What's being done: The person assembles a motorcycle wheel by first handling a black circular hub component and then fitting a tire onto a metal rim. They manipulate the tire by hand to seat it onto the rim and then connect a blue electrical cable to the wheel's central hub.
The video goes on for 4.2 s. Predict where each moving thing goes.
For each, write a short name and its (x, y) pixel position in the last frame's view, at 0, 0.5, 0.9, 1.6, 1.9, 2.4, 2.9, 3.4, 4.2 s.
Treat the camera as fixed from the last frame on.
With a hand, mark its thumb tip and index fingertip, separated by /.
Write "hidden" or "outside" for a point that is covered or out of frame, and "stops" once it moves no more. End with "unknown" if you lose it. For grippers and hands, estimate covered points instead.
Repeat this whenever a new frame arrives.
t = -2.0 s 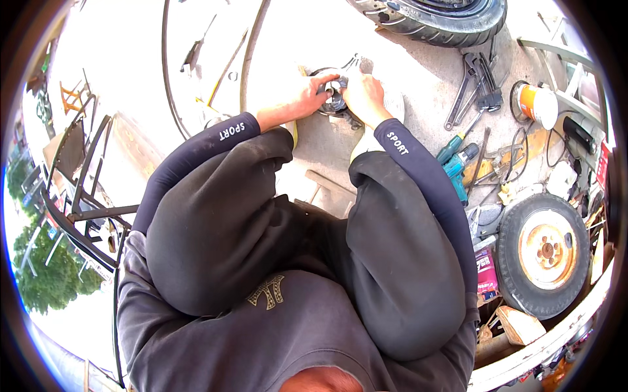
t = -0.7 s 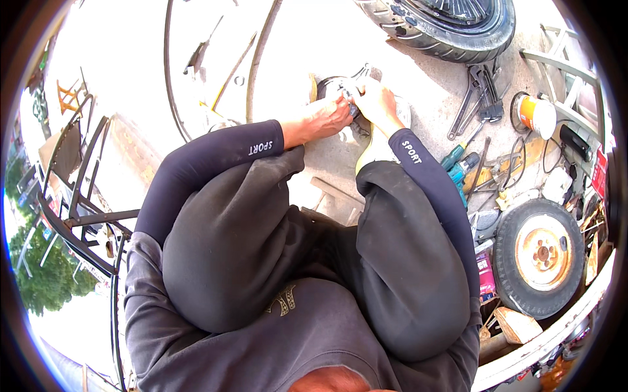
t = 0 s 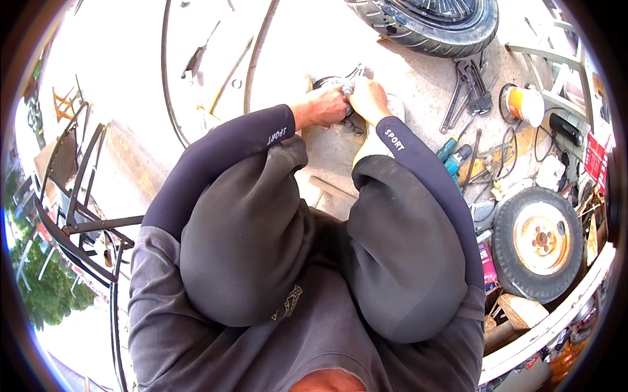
black round drum brake plate: (335, 93) (336, 94) (336, 98) (336, 98) (334, 98) (323, 78) (320, 69) stops
adjustable wrench: (455, 95) (455, 95) (455, 95) (455, 95) (455, 95) (455, 95) (457, 91) (414, 99) (353, 74)
left hand: (325, 123)/(326, 111) (335, 113)/(328, 112) (328, 118)/(330, 110) (324, 119)/(328, 109) (324, 121)/(329, 110) (318, 99)/(322, 85) (307, 94)/(318, 51) (325, 92)/(321, 43) (320, 93)/(318, 45)
right hand: (347, 96)/(356, 90) (348, 97)/(359, 93) (348, 98)/(360, 92) (348, 92)/(357, 90) (339, 90)/(349, 91) (426, 95)/(439, 94) (445, 113)/(456, 115) (426, 133)/(431, 123) (377, 101)/(379, 92)

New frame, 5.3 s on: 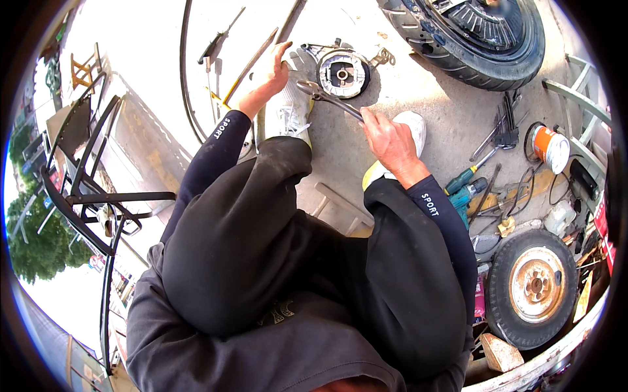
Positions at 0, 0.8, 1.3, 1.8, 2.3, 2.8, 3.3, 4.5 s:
black round drum brake plate: (343, 73) (341, 72) (342, 69) (351, 84) (515, 155) outside hidden hidden
adjustable wrench: (332, 100) (337, 92) (378, 87) (443, 133) (448, 154) stops
left hand: (282, 62)/(290, 42) (287, 62)/(293, 43) (299, 58)/(305, 40) (317, 77)/(312, 64) (367, 67)/(439, 63) unknown
right hand: (366, 122)/(369, 112) (365, 118)/(367, 108) (399, 119)/(402, 106) (453, 151)/(465, 141) (584, 161)/(530, 123) unknown

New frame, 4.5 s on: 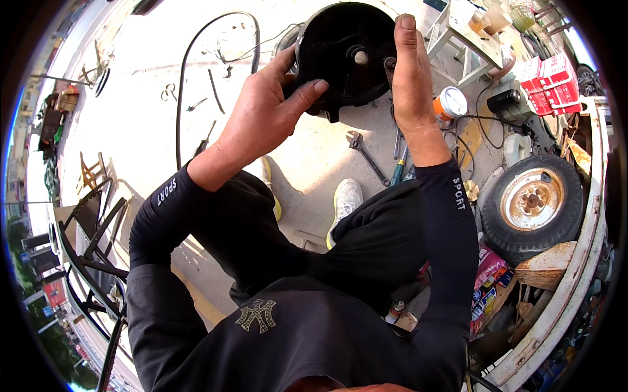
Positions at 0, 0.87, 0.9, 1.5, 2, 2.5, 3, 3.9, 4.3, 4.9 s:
black round drum brake plate: (348, 56) (351, 29) (356, 32) (319, 15) (321, 17) (329, 69) (342, 67) (288, 54) (288, 55) (285, 38)
left hand: (323, 81)/(309, 54) (318, 22)/outside (324, 29)/(311, 6) (241, 37)/(233, 32) (292, 55)/(277, 45) (312, 108)/(292, 82) (322, 105)/(297, 67) (281, 91)/(254, 65) (289, 91)/(272, 82) (278, 88)/(263, 67)
right hand: (424, 23)/(399, 16) (496, 22)/outside (493, 23)/outside outside/(331, 10) (395, 7)/(342, 25) (413, 39)/(377, 46) (409, 42)/(383, 51) (369, 25)/(340, 35) (349, 21)/(358, 16) (372, 24)/(375, 16)

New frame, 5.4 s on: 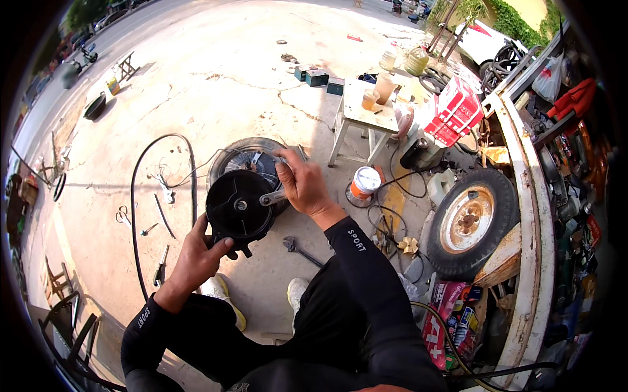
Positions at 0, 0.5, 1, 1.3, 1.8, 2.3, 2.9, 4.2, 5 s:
black round drum brake plate: (241, 206) (229, 187) (227, 190) (237, 167) (296, 160) (324, 230) (338, 266) stops
hub motor wheel with black tire: (253, 162) (253, 162) (253, 162) (253, 162) (253, 162) (253, 162) (255, 169) (229, 249) (188, 245)
left hand: (230, 237)/(220, 210) (226, 223)/(206, 201) (226, 224)/(204, 195) (235, 200)/(207, 174) (273, 190)/(305, 172) (243, 247)/(244, 233) (251, 180)/(251, 171) (224, 273)/(215, 274) (187, 275)/(167, 273)
right hand: (278, 163)/(279, 152) (279, 167)/(250, 175) (323, 139)/(313, 136) (299, 135)/(279, 143) (324, 144)/(310, 144) (354, 268)/(356, 270) (305, 179)/(317, 174) (235, 260)/(247, 221) (238, 228)/(244, 201)

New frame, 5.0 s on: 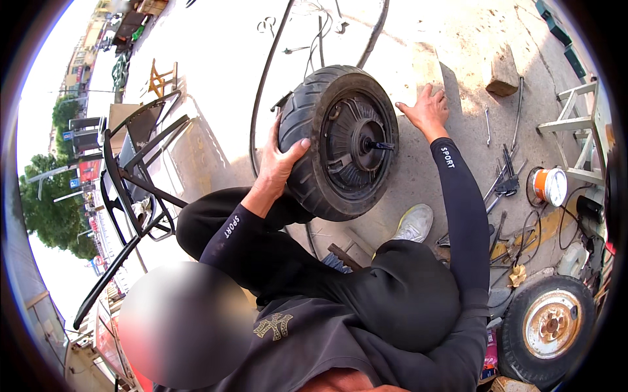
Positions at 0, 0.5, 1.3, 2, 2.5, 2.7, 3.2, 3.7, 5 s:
hub motor wheel with black tire: (341, 142) (272, 136) (359, 241) (357, 266) (374, 172) (357, 217) (382, 175) (373, 161) (341, 161)
long wooden block: (428, 71) (448, 89) (476, 110) stops
left hand: (310, 138)/(287, 115) (368, 182)/(322, 127) (378, 173)/(391, 146) (366, 162)/(370, 156) (347, 225)/(348, 200) (349, 219)/(349, 198) (350, 226)/(353, 208) (338, 222)/(342, 210) (356, 198)/(356, 188)
right hand: (408, 106)/(433, 83) (458, 127)/(478, 104) (447, 187)/(443, 173) (417, 184)/(410, 185) (373, 236)/(382, 216) (377, 229)/(381, 211) (374, 254)/(395, 227) (352, 260)/(385, 230) (381, 218)/(397, 198)

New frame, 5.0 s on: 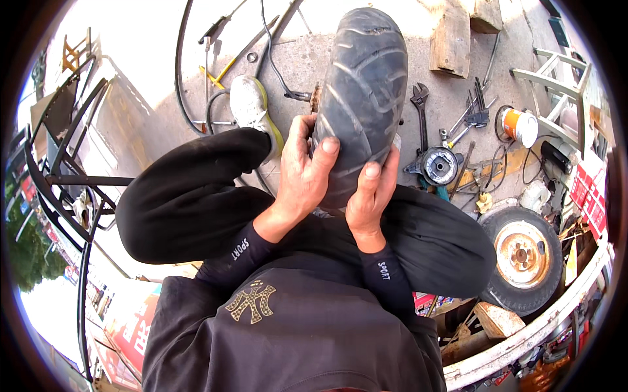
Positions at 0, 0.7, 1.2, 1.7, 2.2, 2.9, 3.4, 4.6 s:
hub motor wheel with black tire: (359, 106) (362, 93) (376, 98) (393, 85) (376, 107) (380, 110) (363, 111) (379, 98)
left hand: (337, 141)/(326, 124) (330, 119)/(330, 119) (367, 95)/(350, 88) (359, 106)/(343, 104) (359, 108)/(356, 94) (366, 132)/(363, 90) (345, 121)/(348, 78) (373, 125)/(356, 58)
right hand: (373, 164)/(378, 133) (400, 132)/(369, 119) (425, 88)/(394, 100) (426, 109)/(389, 96) (429, 97)/(393, 97) (434, 93)/(410, 75) (418, 78)/(400, 59) (405, 96)/(414, 61)

